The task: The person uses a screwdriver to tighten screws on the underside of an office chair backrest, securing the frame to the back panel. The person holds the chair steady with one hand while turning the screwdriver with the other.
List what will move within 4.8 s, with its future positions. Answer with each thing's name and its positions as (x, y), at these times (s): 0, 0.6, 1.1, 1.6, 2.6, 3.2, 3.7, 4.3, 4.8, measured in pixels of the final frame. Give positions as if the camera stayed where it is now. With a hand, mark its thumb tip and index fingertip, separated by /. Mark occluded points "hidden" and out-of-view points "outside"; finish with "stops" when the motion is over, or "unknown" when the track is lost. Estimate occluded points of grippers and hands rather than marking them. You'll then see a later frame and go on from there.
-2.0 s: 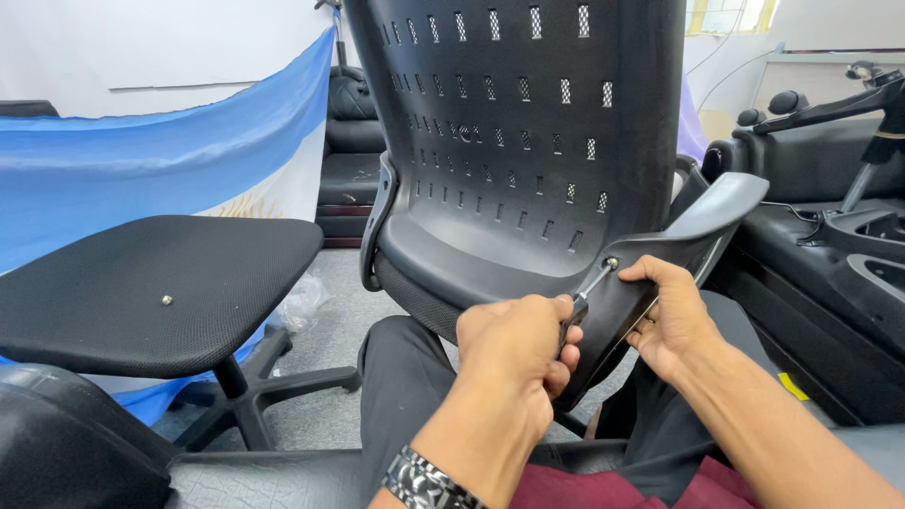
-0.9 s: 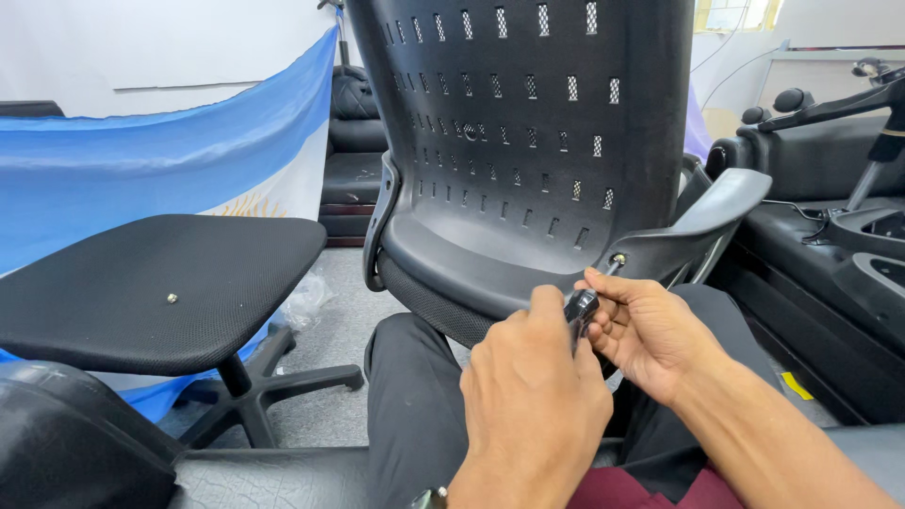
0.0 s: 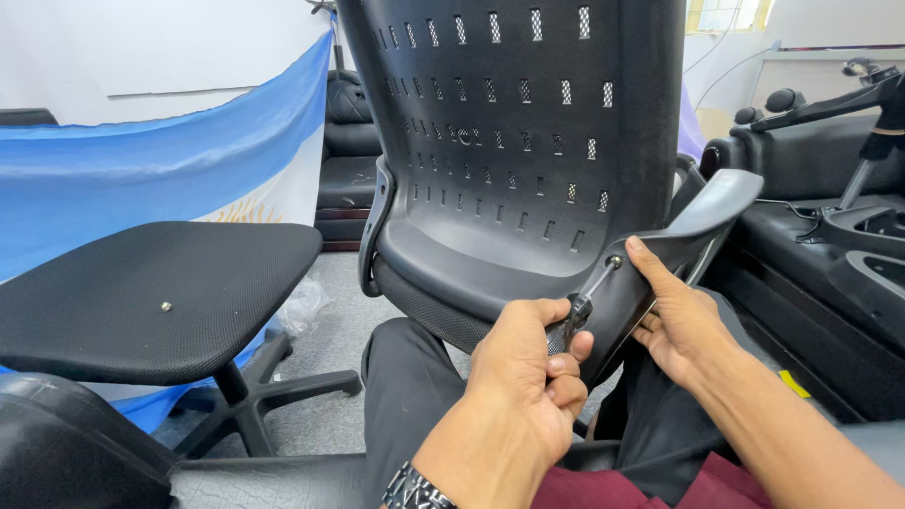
left hand: (559, 303)/(559, 319) (567, 310)/(574, 328) (588, 337)/(556, 305) (549, 303)/(580, 318) (538, 309)/(585, 333) (559, 304)/(583, 361) (566, 319)/(589, 367) (559, 311)/(594, 359) (577, 304)/(609, 354)
right hand: (637, 249)/(626, 270) (613, 273)/(601, 294) (607, 268)/(595, 282) (603, 265)/(597, 280) (602, 269)/(586, 280) (603, 261)/(604, 278) (608, 259)/(611, 273) (611, 255)/(616, 267) (616, 254)/(614, 267)

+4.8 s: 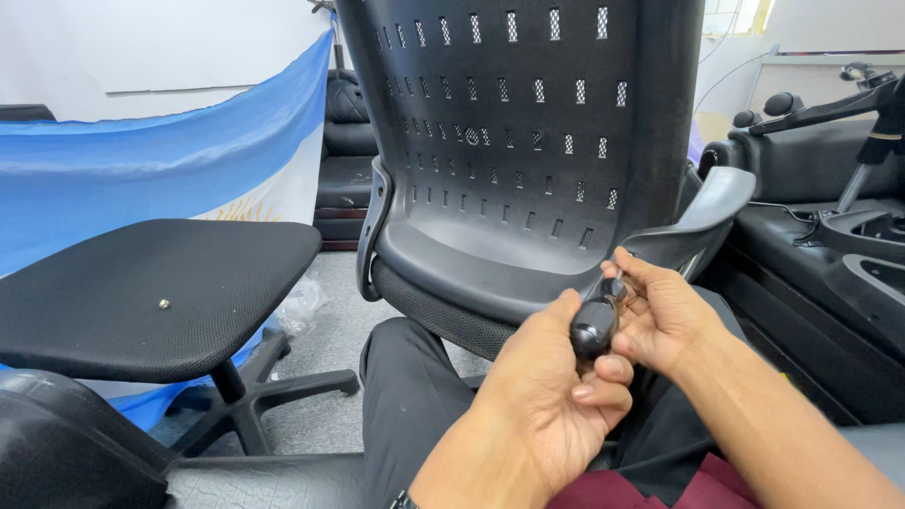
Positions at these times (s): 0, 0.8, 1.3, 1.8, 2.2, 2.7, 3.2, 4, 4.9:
left hand: (583, 303)/(616, 354) (641, 319)/(600, 345) (640, 322)/(626, 372) (618, 305)/(624, 345) (647, 340)/(590, 339) (627, 354)/(576, 352) (612, 304)/(584, 326) (618, 340)/(578, 343) (635, 363)/(608, 370)

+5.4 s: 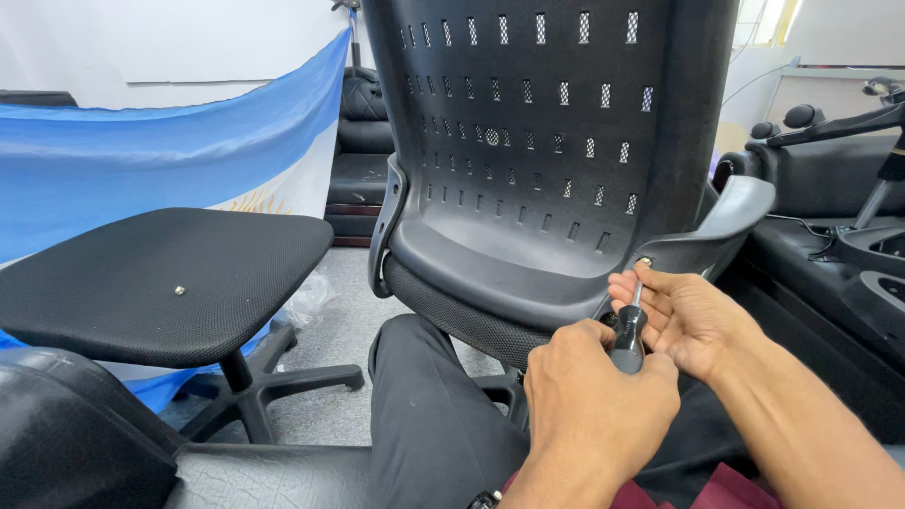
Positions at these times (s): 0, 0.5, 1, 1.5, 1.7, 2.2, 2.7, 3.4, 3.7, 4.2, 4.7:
black-handled screwdriver: (632, 314) (627, 319) (605, 325) (604, 345) (594, 344) (581, 337) (554, 319) (504, 295) (519, 296) (666, 259) (833, 283)
metal screw: (645, 262) (644, 263) (639, 266) (642, 272) (644, 270) (648, 266) (646, 280) hidden hidden hidden hidden
left hand: (662, 356)/(616, 342) (645, 368)/(622, 377) (616, 371)/(607, 396) (598, 391)/(596, 409) (582, 379)/(581, 396) (570, 369)/(572, 386) (565, 363)/(557, 379) (546, 323)/(537, 341) (547, 332)/(535, 358) (709, 308)/(690, 316) (875, 299)/(849, 317)
right hand: (642, 263)/(630, 274) (624, 264)/(637, 280) (618, 269)/(609, 281) (645, 265)/(626, 280) (636, 268)/(629, 288) (632, 271)/(655, 289) (637, 284)/(647, 278) (548, 343)/(541, 350) (565, 340)/(562, 348) (705, 302)/(685, 308) (821, 298)/(784, 299)

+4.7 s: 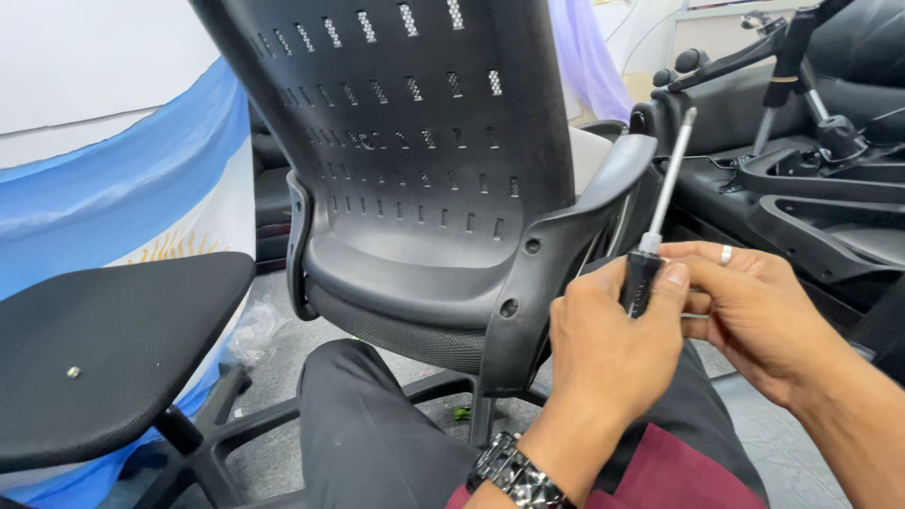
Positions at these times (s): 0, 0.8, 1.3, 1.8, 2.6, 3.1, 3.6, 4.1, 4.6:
black-handled screwdriver: (649, 247) (779, 321) (776, 311) (579, 224) (394, 305) (415, 305) (428, 296) (437, 293) (443, 294)
black office chair with perforated backrest: (438, 195) (438, 195) (438, 195) (409, 178) (392, 199) (399, 201) (396, 198) (390, 192) (392, 199)
left hand: (679, 260)/(671, 276) (816, 349)/(802, 381) (809, 351)/(798, 368) (622, 257)/(610, 272) (410, 325)/(403, 323) (425, 318)/(421, 317) (430, 317)/(417, 302) (436, 316)/(430, 323) (435, 313)/(426, 319)
right hand: (665, 252)/(638, 257) (838, 479)/(860, 471) (679, 285)/(674, 303) (524, 250)/(522, 257) (449, 305)/(479, 316) (468, 299)/(504, 303) (506, 220)/(511, 230) (485, 211)/(592, 128) (488, 215)/(561, 219)

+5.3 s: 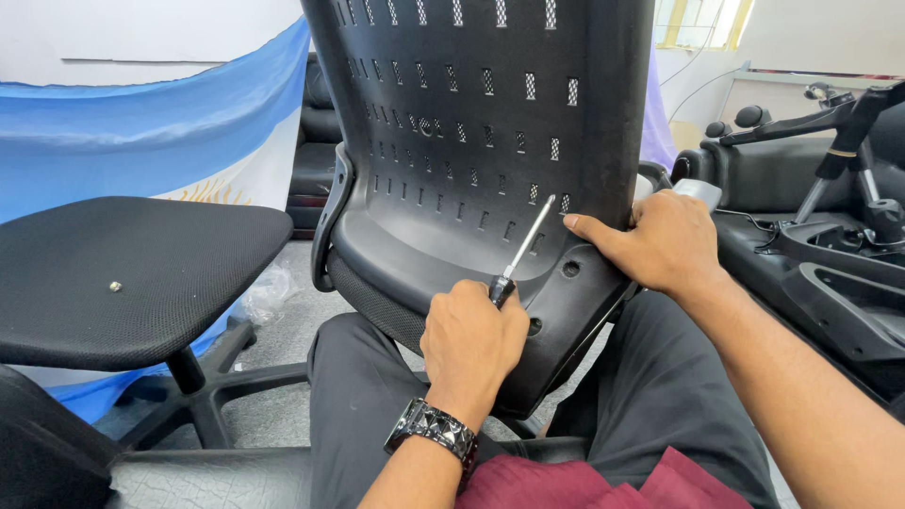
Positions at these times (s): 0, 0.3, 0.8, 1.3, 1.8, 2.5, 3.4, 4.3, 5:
black-handled screwdriver: (506, 276) (502, 276) (505, 277) (512, 277) (505, 272) (480, 274) (508, 275) (526, 319) (527, 332)
left hand: (511, 292)/(497, 311) (509, 282)/(493, 309) (509, 289)/(496, 315) (512, 294)/(498, 313) (505, 295)/(491, 309) (495, 309)/(490, 338) (501, 294)/(501, 318) (521, 330)/(523, 362) (524, 353)/(522, 373)
right hand: (573, 227)/(648, 252) (570, 224)/(643, 248) (566, 222)/(636, 245) (569, 223)/(636, 248) (566, 228)/(638, 249) (563, 226)/(635, 244) (563, 255)/(635, 284) (576, 243)/(608, 290) (566, 263)/(598, 285)

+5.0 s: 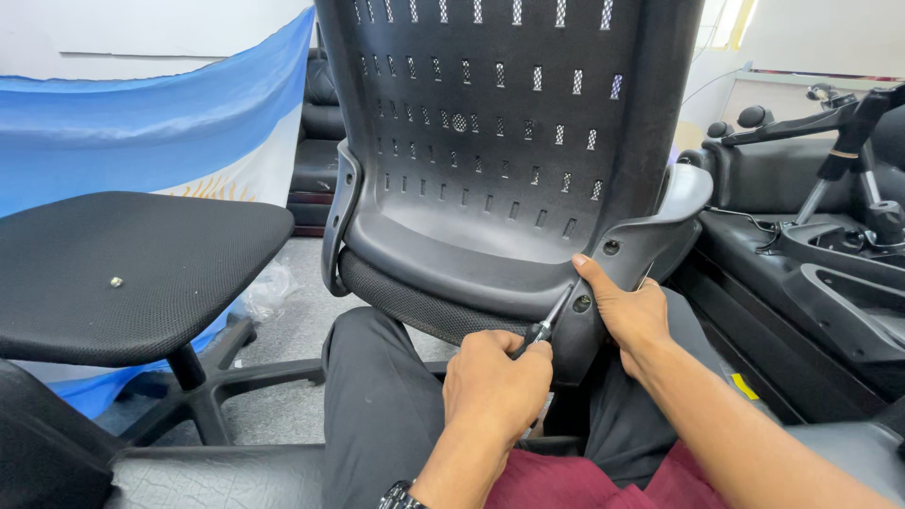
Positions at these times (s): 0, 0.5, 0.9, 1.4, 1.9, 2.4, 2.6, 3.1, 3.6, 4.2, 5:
black-handled screwdriver: (543, 327) (553, 316) (543, 323) (557, 348) (555, 347) (566, 338) (564, 343) (557, 334) (566, 341) (554, 340) (566, 345)
left hand: (541, 348)/(537, 368) (553, 332)/(526, 327) (540, 344)/(515, 336) (562, 371)/(540, 365) (554, 366)/(538, 368) (567, 359)/(556, 385) (563, 376)/(543, 380) (565, 361)/(545, 372) (567, 335)/(564, 361) (562, 380)/(542, 382) (573, 364)/(568, 378)

